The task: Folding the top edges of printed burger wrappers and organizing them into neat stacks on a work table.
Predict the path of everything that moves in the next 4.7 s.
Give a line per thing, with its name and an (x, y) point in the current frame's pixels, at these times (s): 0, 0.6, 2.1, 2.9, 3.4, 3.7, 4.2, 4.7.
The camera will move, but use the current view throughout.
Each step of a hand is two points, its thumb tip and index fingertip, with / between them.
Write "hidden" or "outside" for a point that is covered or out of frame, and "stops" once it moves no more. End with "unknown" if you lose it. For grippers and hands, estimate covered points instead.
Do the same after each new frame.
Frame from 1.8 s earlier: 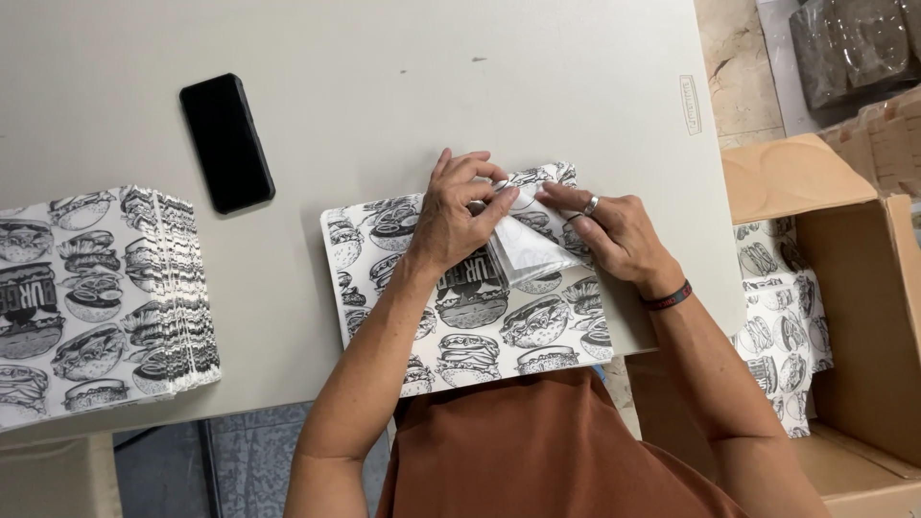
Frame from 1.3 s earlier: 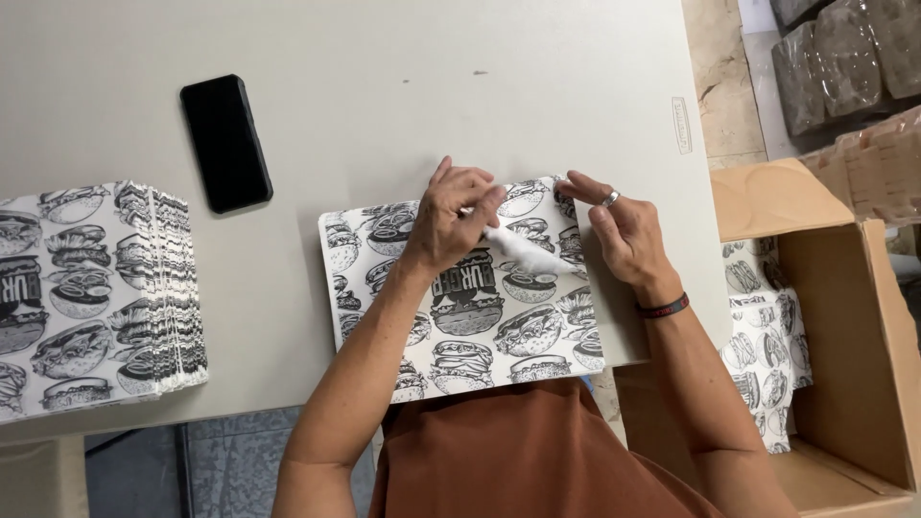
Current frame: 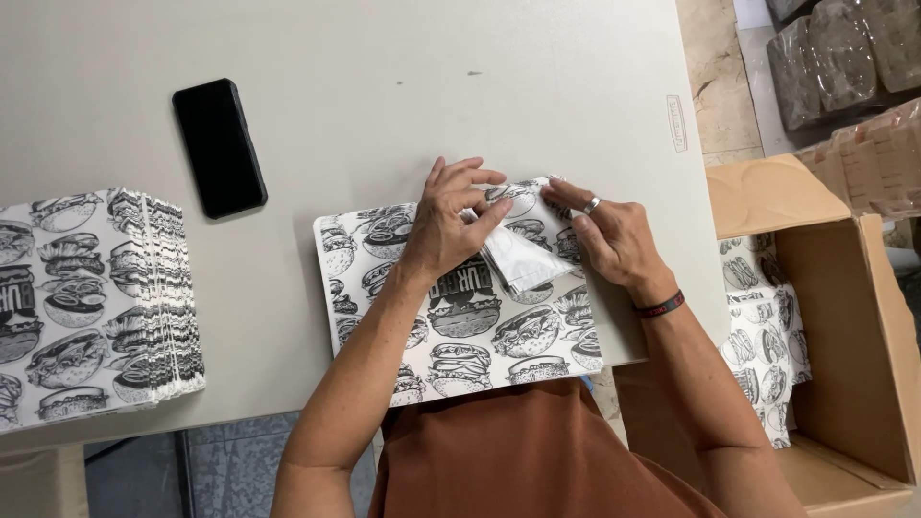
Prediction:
left hand: (510, 205)/(486, 227) (506, 198)/(487, 226) (510, 206)/(485, 225) (511, 219)/(511, 202) (508, 208)/(508, 189) (494, 194)/(509, 182) (508, 207)/(489, 230) (513, 215)/(492, 219)
right hand: (577, 211)/(548, 176) (596, 207)/(563, 173) (577, 215)/(545, 178) (546, 223)/(558, 232) (557, 216)/(558, 227) (576, 250)/(533, 228) (578, 210)/(553, 176) (598, 224)/(555, 182)

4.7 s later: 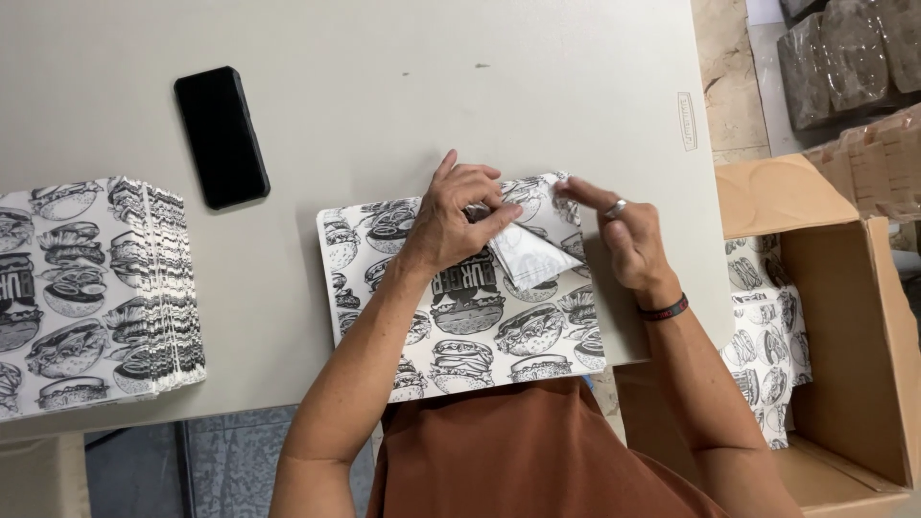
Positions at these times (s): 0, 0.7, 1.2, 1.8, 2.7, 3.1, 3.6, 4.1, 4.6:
left hand: (521, 212)/(499, 216) (522, 210)/(495, 224) (516, 200)/(498, 217) (524, 210)/(505, 189) (518, 198)/(501, 193) (518, 200)/(491, 222) (519, 211)/(499, 215) (521, 215)/(520, 199) (518, 217)/(514, 213)
right hand: (609, 224)/(565, 179) (581, 216)/(551, 179) (613, 202)/(576, 165) (621, 208)/(580, 170) (621, 204)/(582, 165) (596, 201)/(564, 173) (568, 207)/(570, 192) (552, 211)/(566, 223) (581, 194)/(575, 216)

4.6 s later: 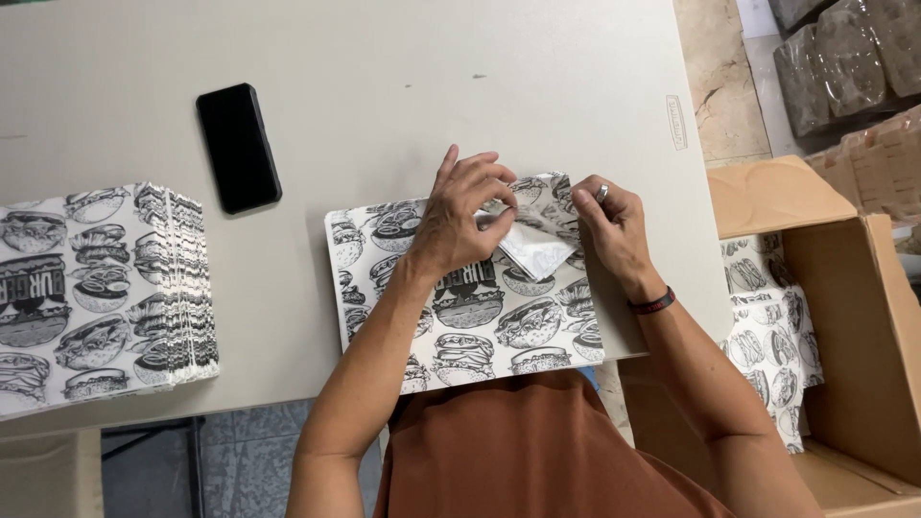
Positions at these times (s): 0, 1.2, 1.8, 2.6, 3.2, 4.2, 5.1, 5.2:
left hand: (515, 213)/(510, 209) (526, 203)/(505, 217) (511, 194)/(520, 185) (510, 189)/(513, 218) (519, 188)/(514, 211) (513, 189)/(517, 215) (522, 196)/(526, 215) (517, 197)/(520, 223)
right hand: (573, 189)/(568, 211) (552, 197)/(558, 204) (569, 187)/(566, 205) (571, 188)/(568, 204) (557, 194)/(567, 205) (573, 191)/(567, 203) stops

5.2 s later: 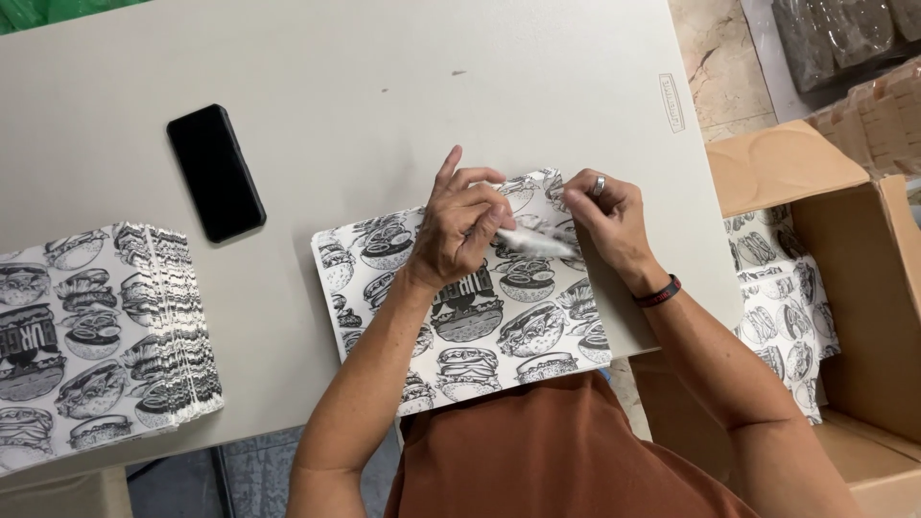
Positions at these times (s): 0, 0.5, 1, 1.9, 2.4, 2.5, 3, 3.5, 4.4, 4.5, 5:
left hand: (506, 209)/(512, 232) (508, 205)/(518, 171) (489, 223)/(493, 227) (241, 136)/(188, 112) (479, 212)/(484, 141) (498, 220)/(519, 158) (496, 225)/(508, 208) (242, 142)/(154, 112) (500, 222)/(518, 147) (505, 222)/(529, 159) (500, 225)/(505, 213)
right hand: (564, 192)/(561, 203) (570, 211)/(552, 209) (599, 207)/(558, 180) (548, 234)/(572, 244) (551, 239)/(558, 243) (549, 240)/(552, 237) (552, 241)/(558, 243) (558, 230)/(582, 248) (554, 240)/(573, 253) (553, 234)/(576, 248) (558, 239)/(552, 220)

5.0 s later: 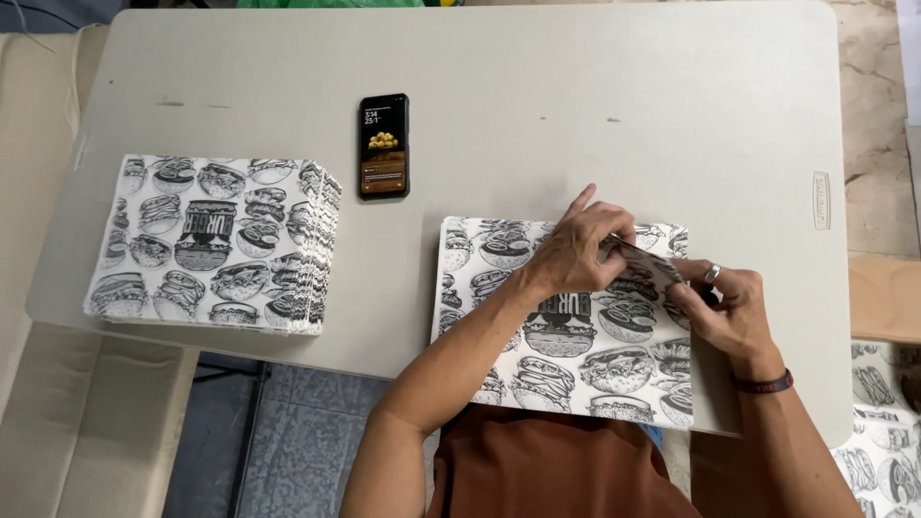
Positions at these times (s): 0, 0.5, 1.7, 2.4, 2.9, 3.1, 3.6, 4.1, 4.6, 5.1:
left hand: (619, 256)/(628, 246) (629, 226)/(613, 264) (639, 246)/(620, 255) (639, 240)/(631, 224) (640, 240)/(616, 254) (640, 239)/(617, 252) (638, 237)/(618, 248) (641, 237)/(613, 253) (634, 224)/(618, 248) (639, 236)/(613, 249)
right hand: (671, 286)/(669, 268) (722, 254)/(685, 231) (704, 256)/(678, 228) (736, 249)/(699, 217) (715, 253)/(681, 224) (700, 252)/(669, 236) (741, 259)/(699, 225) (705, 253)/(664, 229) (721, 250)/(685, 225) (713, 254)/(668, 228)

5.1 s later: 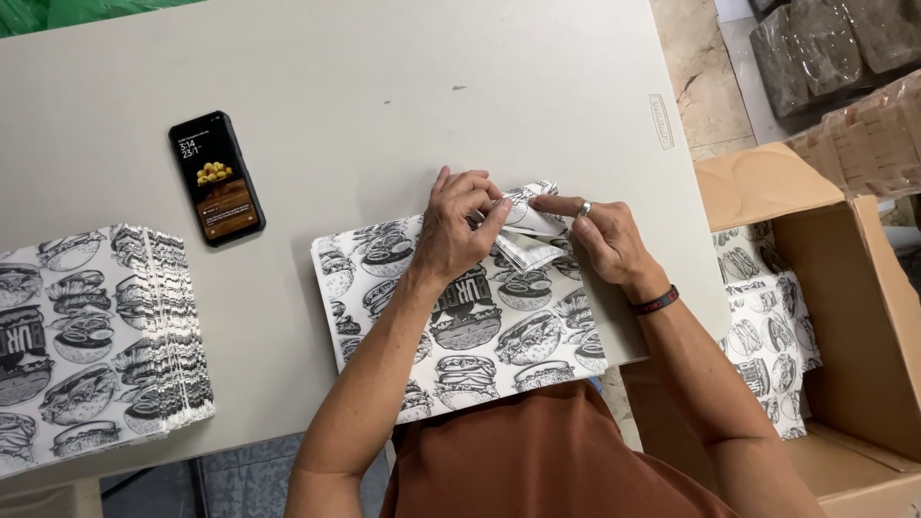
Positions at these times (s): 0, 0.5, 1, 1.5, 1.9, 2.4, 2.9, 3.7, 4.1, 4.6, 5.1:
bundle of printed burger wrappers: (459, 307) (461, 307) (459, 307) (459, 306) (460, 306) (460, 307) (461, 315) (498, 293) (492, 184) (474, 88) (475, 95)
left hand: (511, 206)/(492, 226) (503, 196)/(494, 225) (512, 205)/(491, 228) (510, 205)/(496, 218) (509, 207)/(490, 227) (511, 203)/(491, 226) (495, 231)/(504, 217) (366, 323)/(362, 295) (367, 224)/(356, 188) (388, 109)/(379, 97) (362, 329)/(332, 313)
right hand: (576, 212)/(532, 194) (583, 203)/(544, 187) (599, 206)/(554, 175) (588, 200)/(547, 180) (593, 202)/(547, 178) (575, 210)/(536, 187) (555, 259)/(548, 230) (684, 264)/(668, 253) (655, 148)/(642, 145) (557, 51)/(556, 53) (573, 263)/(577, 249)

